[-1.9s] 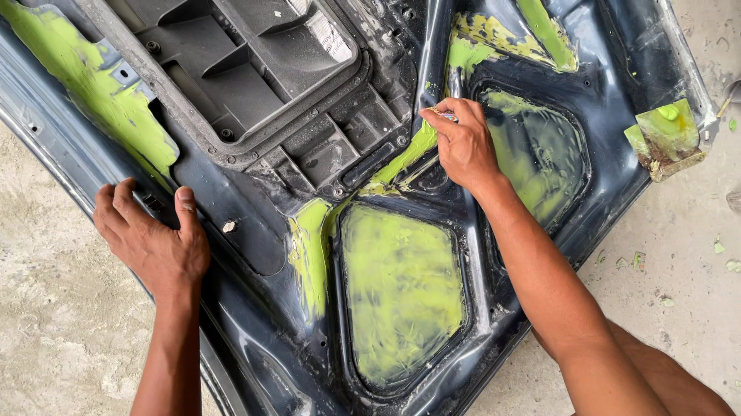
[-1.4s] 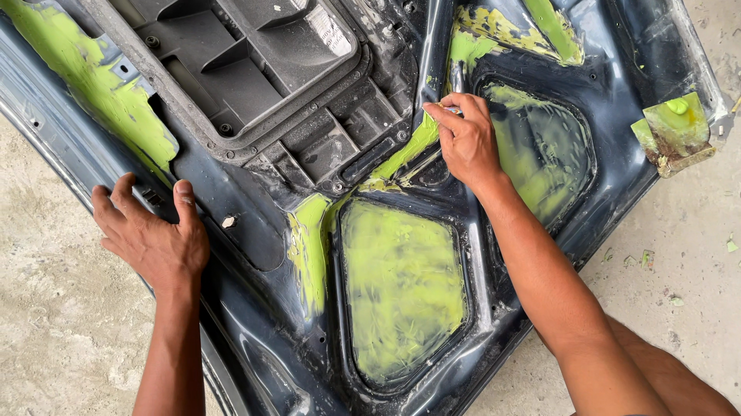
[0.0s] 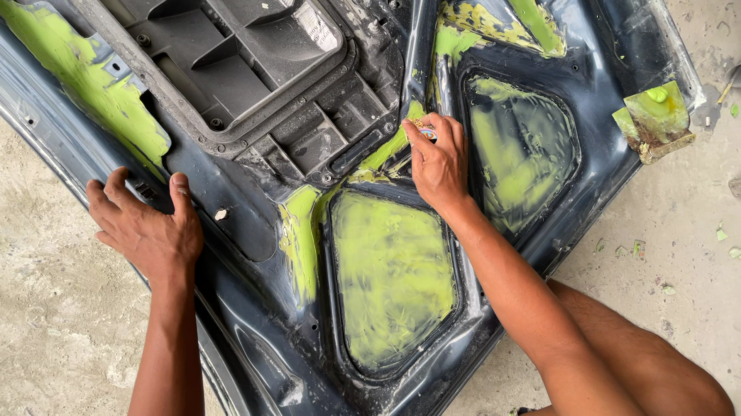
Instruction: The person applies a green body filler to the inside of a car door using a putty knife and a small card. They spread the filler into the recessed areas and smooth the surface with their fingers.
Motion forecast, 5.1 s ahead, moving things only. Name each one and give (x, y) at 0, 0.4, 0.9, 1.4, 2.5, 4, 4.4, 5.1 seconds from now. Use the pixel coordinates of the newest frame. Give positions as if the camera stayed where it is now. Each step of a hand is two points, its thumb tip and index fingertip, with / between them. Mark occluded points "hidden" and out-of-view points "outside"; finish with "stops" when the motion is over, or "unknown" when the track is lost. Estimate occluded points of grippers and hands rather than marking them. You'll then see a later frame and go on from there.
small printed card: (425, 133) (419, 138) (413, 146) (410, 152) (400, 160) (371, 185) (456, 235) (715, 233)
left hand: (179, 178)/(127, 172) (179, 178)/(126, 173) (179, 178)/(124, 173) (179, 177)/(123, 174) (177, 177)/(121, 174) (178, 177)/(120, 174) (173, 183)/(118, 182) (431, 215)/(423, 192)
right hand: (419, 141)/(402, 123) (413, 153)/(396, 132) (405, 156)/(393, 136) (400, 161)/(390, 136) (390, 170)/(380, 142) (364, 196)/(351, 174) (466, 248)/(458, 224) (739, 244)/(728, 226)

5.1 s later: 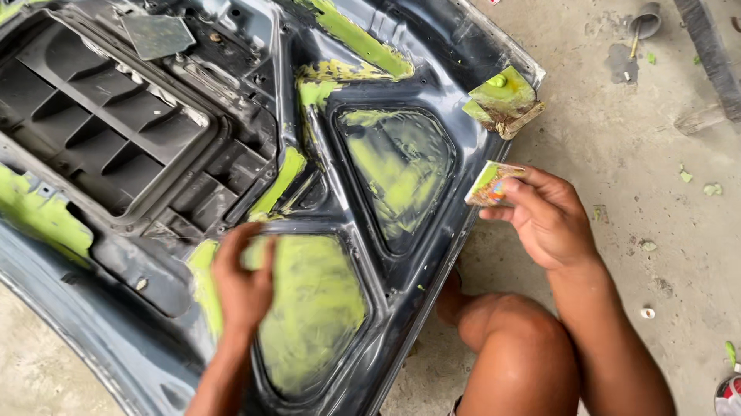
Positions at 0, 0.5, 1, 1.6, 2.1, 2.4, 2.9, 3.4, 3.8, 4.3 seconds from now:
small printed card: (494, 185) (578, 198) (570, 203) (566, 208) (565, 218) (555, 194) (430, 329) outside outside (375, 393)
wide putty knife with a blob of green filler: (507, 101) (507, 101) (493, 100) (472, 112) (485, 102) (426, 146) (366, 342) (285, 400) (191, 405) outside
left hand: (277, 238)/(263, 221) (514, 108)/(467, 91) (524, 126)/(525, 124) (451, 132)/(456, 121) (455, 104)/(458, 101) (398, 165)/(403, 148) (332, 362)/(326, 338) outside outside outside
right hand: (513, 188)/(501, 176) (588, 204)/(586, 204) (581, 211)/(583, 214) (584, 214)/(579, 207) (574, 225)/(577, 227) (566, 202)/(572, 196) (489, 356)/(458, 315) outside outside/(343, 414) (368, 370)/(372, 342)

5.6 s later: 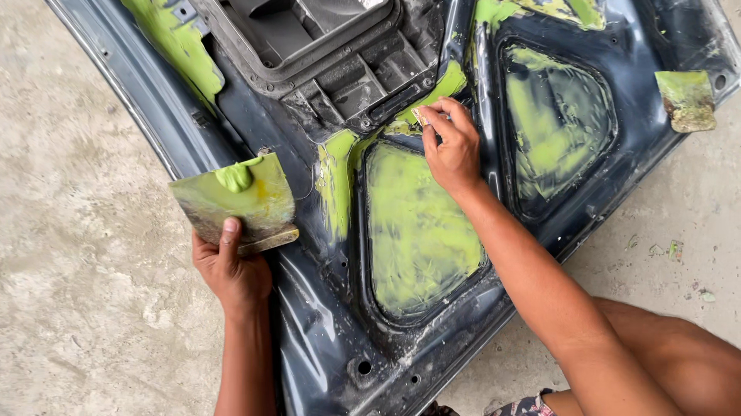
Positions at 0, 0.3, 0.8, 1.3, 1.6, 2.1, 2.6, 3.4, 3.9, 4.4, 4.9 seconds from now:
small printed card: (426, 116) (424, 114) (417, 117) (434, 135) (436, 195) (499, 112) (475, 66) (482, 81) (478, 80) (481, 87) (477, 90)
wide putty knife with a blob of green filler: (236, 205) (237, 204) (241, 202) (279, 210) (355, 219) (292, 191) (293, 193) stops
left hand: (230, 215)/(210, 208) (231, 216)/(212, 208) (233, 214)/(214, 205) (274, 219)/(260, 214) (337, 229)/(330, 225) (285, 205)/(270, 187) (287, 203)/(271, 185) (289, 204)/(274, 190) (289, 205)/(276, 195) stops
right hand: (429, 123)/(420, 111) (425, 118)/(416, 109) (416, 118)/(408, 111) (431, 145)/(424, 132) (449, 198)/(429, 184) (503, 117)/(493, 106) (485, 65)/(469, 61) (484, 88)/(471, 82) (476, 88)/(464, 85) (481, 92)/(467, 88) (481, 98)/(465, 93)

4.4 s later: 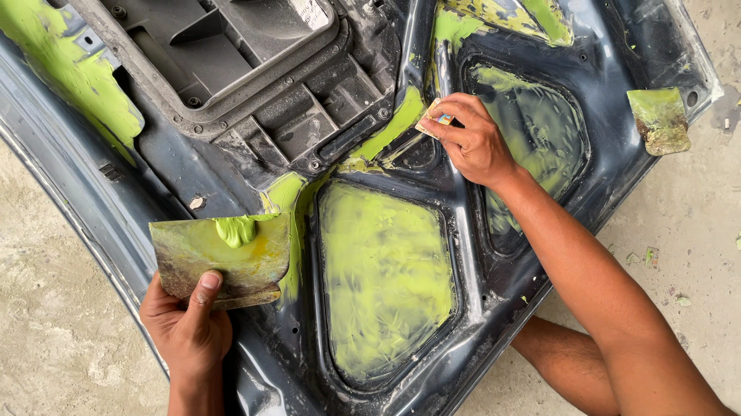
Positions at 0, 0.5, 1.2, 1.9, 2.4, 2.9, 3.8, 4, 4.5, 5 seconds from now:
small printed card: (435, 119) (433, 122) (422, 131) (417, 131) (418, 132) (430, 123) (409, 141) (399, 149) (390, 161) (381, 168)
right hand: (436, 124)/(419, 122) (438, 129)/(418, 126) (428, 138)/(412, 125) (416, 146)/(409, 129) (420, 147)/(409, 130) (429, 136)/(422, 115) (407, 158)/(394, 139) (401, 164)/(387, 147) (388, 175)/(373, 158) (386, 185)/(370, 172)

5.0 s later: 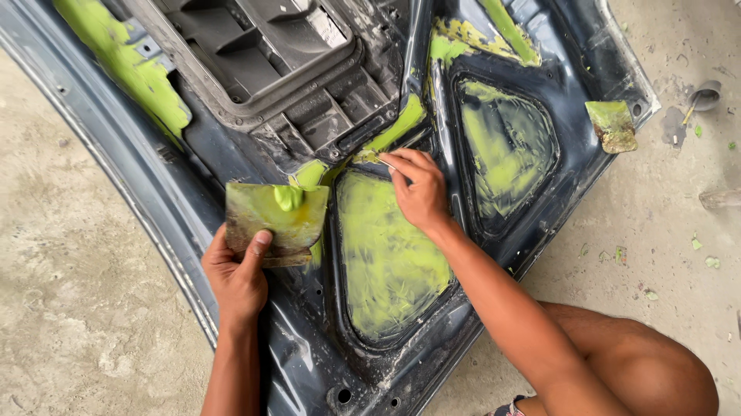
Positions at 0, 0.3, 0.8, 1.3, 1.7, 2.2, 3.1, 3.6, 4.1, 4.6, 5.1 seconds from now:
small printed card: (389, 159) (390, 190) (387, 246) (499, 184) (496, 191) stops
wide putty knife with a blob of green filler: (276, 222) (327, 240) (292, 243) (253, 226) (310, 237) (230, 217) (234, 213) (235, 215) stops
left hand: (264, 233)/(255, 230) (311, 247)/(304, 240) (278, 246)/(268, 236) (244, 229)/(231, 223) (292, 241)/(284, 232) (223, 223)/(211, 220) (222, 226)/(214, 220) (223, 230)/(215, 227) (226, 230)/(218, 227) stops
right hand: (395, 171)/(383, 159) (411, 199)/(395, 179) (393, 251)/(377, 243) (509, 180)/(512, 160) (368, 241)/(348, 207) (404, 209)/(388, 185) (370, 190)/(339, 168) (370, 177)/(338, 167) stops

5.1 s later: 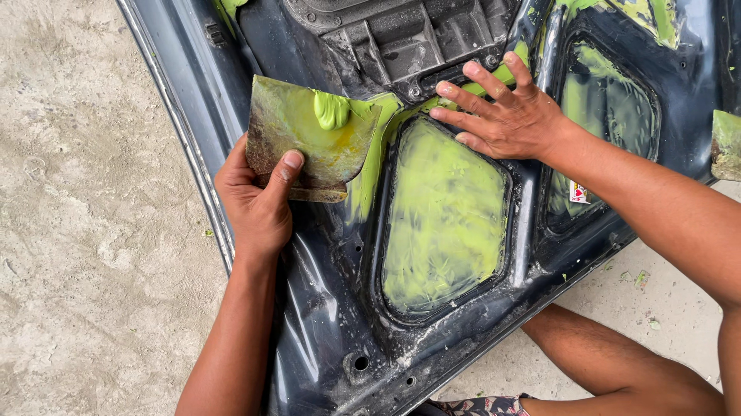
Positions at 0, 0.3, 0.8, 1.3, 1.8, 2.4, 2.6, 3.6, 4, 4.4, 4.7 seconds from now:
left hand: (294, 153)/(283, 142) (296, 152)/(285, 148) (297, 150)/(288, 143) (299, 151)/(288, 142) (297, 152)/(288, 143) (308, 153)/(298, 128) (302, 152)/(291, 127) (305, 150)/(296, 146) (306, 151)/(296, 145) (307, 151)/(296, 136) (309, 151)/(300, 136)
right hand: (453, 134)/(427, 108) (466, 131)/(443, 102) (470, 132)/(450, 108) (468, 139)/(447, 107) (442, 146)/(415, 109) (396, 186)/(363, 134) (470, 152)/(452, 104) (466, 144)/(455, 107) (471, 142)/(459, 110) (466, 154)/(450, 111) (379, 187)/(361, 137)

